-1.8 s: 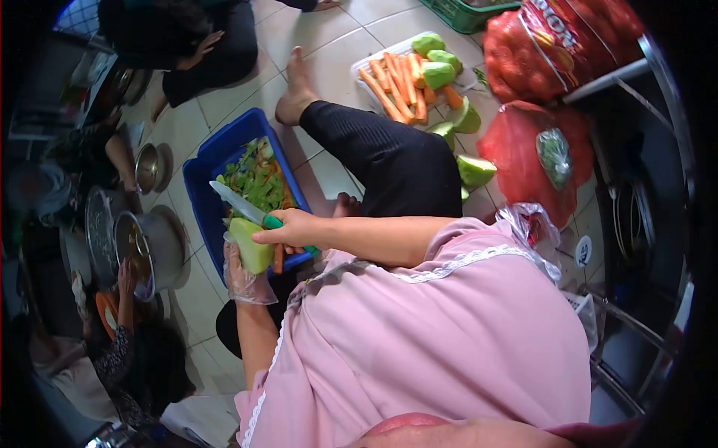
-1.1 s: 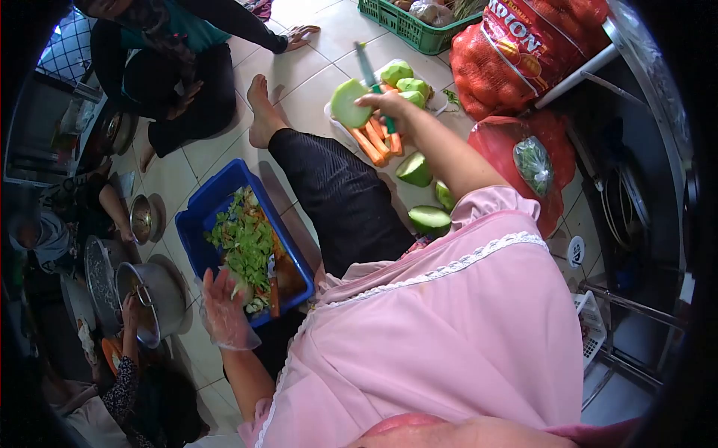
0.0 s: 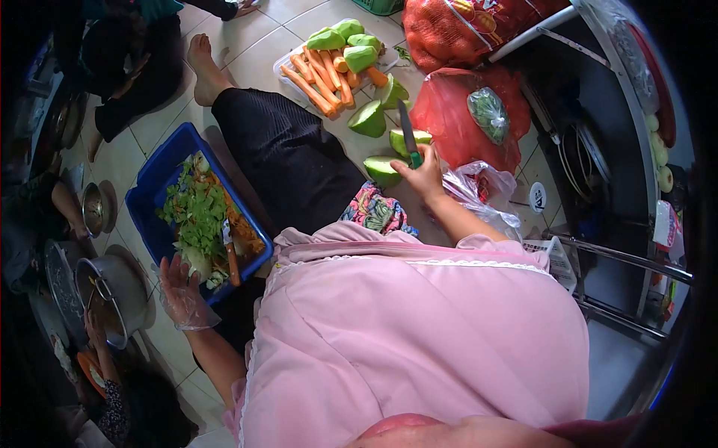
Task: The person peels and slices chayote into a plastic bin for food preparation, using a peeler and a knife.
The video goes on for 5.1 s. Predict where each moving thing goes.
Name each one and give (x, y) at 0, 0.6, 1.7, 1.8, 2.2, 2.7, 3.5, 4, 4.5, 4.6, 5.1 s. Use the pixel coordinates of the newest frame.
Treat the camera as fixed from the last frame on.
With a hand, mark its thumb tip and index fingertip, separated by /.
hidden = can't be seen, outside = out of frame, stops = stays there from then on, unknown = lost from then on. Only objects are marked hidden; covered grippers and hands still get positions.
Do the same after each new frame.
green chayote half: (383, 170) (383, 168) (380, 170) (381, 168) (357, 154) (200, 278) (172, 272) (189, 257) (192, 258) (201, 264) (193, 258)
green-handled knife: (411, 143) (405, 156) (406, 154) (408, 151) (391, 140) (206, 246) (189, 234) (188, 264) (191, 269) (187, 248) (194, 265)
left hand: (161, 279)/(164, 258) (163, 305)/(168, 286) (166, 310)/(175, 291) (164, 312)/(173, 293) (156, 327)/(159, 297) (158, 346)/(152, 314) (155, 287)/(161, 260) (170, 266)/(186, 245) stops
right hand: (391, 165)/(416, 148) (381, 174)/(391, 166) (388, 160)/(389, 171) (390, 159)/(388, 169) (382, 141)/(368, 151) (203, 253)/(206, 266) (199, 245)/(198, 226) (198, 264)/(199, 248) (199, 263)/(200, 249) (197, 248)/(199, 232) (202, 260)/(205, 244)

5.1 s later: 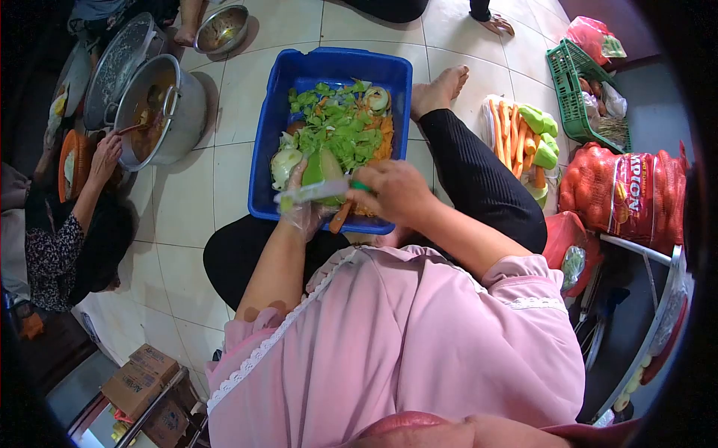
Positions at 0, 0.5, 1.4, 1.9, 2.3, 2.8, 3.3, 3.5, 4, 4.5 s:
green chayote half: (322, 175) (322, 184) (325, 182) (323, 181) (303, 167) (297, 163) (291, 165) (293, 164) (300, 168) (303, 170)
green-handled knife: (334, 187) (350, 159) (353, 157) (354, 163) (358, 148) (320, 190) (337, 170) (345, 159) (336, 165) (348, 160)
left hand: (299, 159)/(324, 158) (298, 161)/(322, 160) (305, 163)/(320, 152) (302, 172)/(312, 155) (270, 164)/(296, 148) (265, 163)/(291, 149) (273, 168)/(288, 151) (274, 168)/(288, 149) (279, 167)/(301, 149) (281, 168)/(309, 151)
right hand: (351, 193)/(365, 181) (358, 175)/(371, 166) (360, 165)/(374, 160) (356, 171)/(368, 166) (368, 157)/(375, 162) (332, 204)/(346, 199) (347, 181)/(360, 174) (353, 174)/(368, 170) (344, 178)/(359, 173) (353, 174)/(367, 171)

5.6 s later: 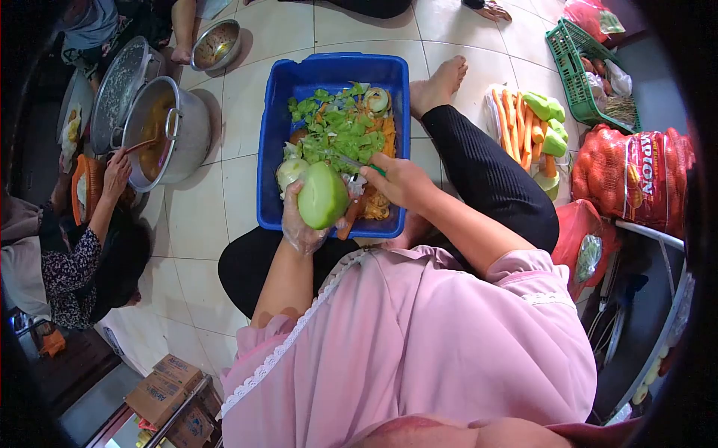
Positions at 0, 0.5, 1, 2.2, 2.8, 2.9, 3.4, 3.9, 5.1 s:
green chayote half: (322, 196) (320, 194) (323, 200) (319, 180) (312, 179) (311, 181) (287, 212) (273, 272) (212, 382)
green-handled knife: (361, 166) (353, 170) (352, 172) (332, 185) (363, 163) (366, 162) (381, 171) (399, 139) (412, 140)
blue plastic bin: (335, 142) (335, 142) (335, 142) (335, 142) (335, 142) (335, 142) (332, 144) (337, 134) (343, 122)
left hand: (298, 178)/(328, 167) (297, 179)/(325, 169) (300, 184)/(322, 169) (297, 175)/(323, 163) (285, 174)/(307, 163) (284, 176)/(304, 166) (261, 209)/(287, 194) (248, 274)/(274, 263) (199, 393)/(201, 372)
right hand: (361, 171)/(376, 168) (358, 179)/(373, 173) (359, 180)/(372, 175) (343, 196)/(357, 186) (364, 178)/(378, 168) (371, 180)/(383, 165) (398, 182)/(402, 169) (422, 153)/(421, 140) (430, 158)/(427, 143)

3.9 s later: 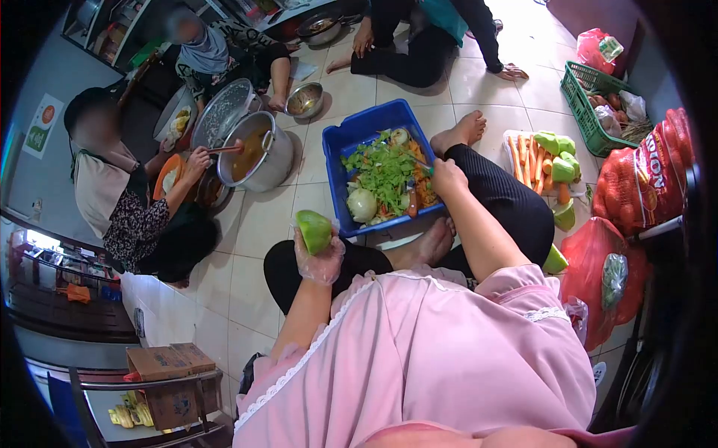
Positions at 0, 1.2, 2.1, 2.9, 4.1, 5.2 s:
green chayote half: (314, 231) (237, 264) (330, 220) (358, 213) (350, 218) (344, 216)
green-handled knife: (422, 165) (430, 164) (413, 203) (378, 197) stops
blue plastic bin: (383, 167) (385, 155) (375, 183) stops
left hand: (296, 229)/(317, 222) (221, 270)/(235, 247) (308, 218)/(327, 211) (331, 199)/(358, 191) (326, 212)/(350, 201) (315, 211)/(343, 196)
right hand: (438, 174)/(439, 167) (443, 177)/(443, 169) (426, 210)/(434, 200) (375, 209)/(380, 214) (381, 208)/(388, 211) (385, 209)/(386, 209)

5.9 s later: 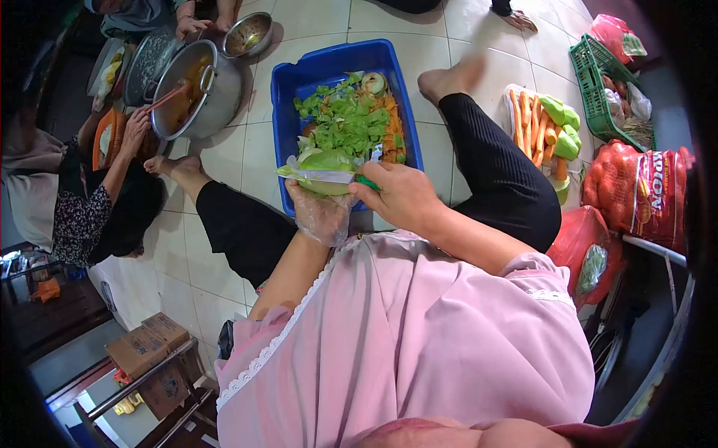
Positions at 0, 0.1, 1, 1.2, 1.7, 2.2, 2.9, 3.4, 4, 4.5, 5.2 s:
green chayote half: (325, 174) (326, 173) (325, 177) (319, 179) (308, 177) (324, 174) (317, 170) (318, 175) (310, 170) (316, 168) (316, 174)
green-handled knife: (342, 177) (342, 176) (344, 176) (347, 174) (367, 163) (360, 159) (348, 172) (352, 163) (352, 161) (345, 172) (349, 165)
left hand: (286, 172)/(322, 152) (285, 172)/(323, 152) (286, 175)/(322, 155) (283, 173)/(316, 153) (271, 181)/(306, 159) (285, 173)/(320, 150) (278, 174)/(314, 151) (282, 171)/(315, 154) (271, 172)/(304, 152) (287, 169)/(315, 151) (291, 170)/(316, 155)
right hand: (354, 189)/(370, 179) (356, 189)/(370, 178) (357, 187)/(371, 179) (359, 184)/(375, 181) (368, 170)/(383, 176) (367, 171)/(380, 176) (359, 183)/(373, 180) (362, 175)/(374, 176) (365, 172)/(375, 176) (359, 184)/(373, 180) (360, 175)/(371, 178)

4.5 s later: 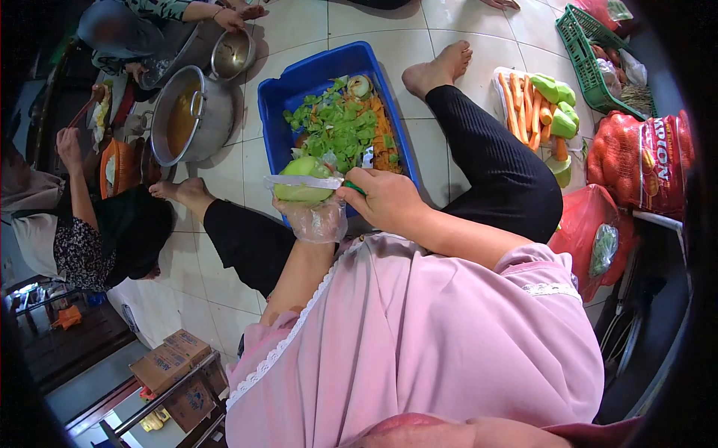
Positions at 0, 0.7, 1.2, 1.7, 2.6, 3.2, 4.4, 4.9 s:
green chayote half: (304, 180) (305, 186) (308, 191) (312, 199) (317, 208) (319, 203) (322, 194) (327, 196)
green-handled knife: (329, 183) (334, 174) (333, 180) (336, 179) (337, 183) (351, 173) (342, 173) (338, 171)
left hand: (277, 185)/(301, 164) (280, 185)/(302, 168) (300, 183)/(313, 173) (306, 190)/(324, 183) (318, 190)/(331, 187) (304, 181)/(328, 182) (298, 174)/(317, 165) (304, 194)/(329, 174)
right hand: (342, 193)/(357, 186) (345, 183)/(358, 184) (345, 187)/(360, 186) (350, 188)/(363, 182) (348, 189)/(360, 187) (358, 179)/(372, 171) (351, 174)/(350, 195) (350, 177)/(354, 195)

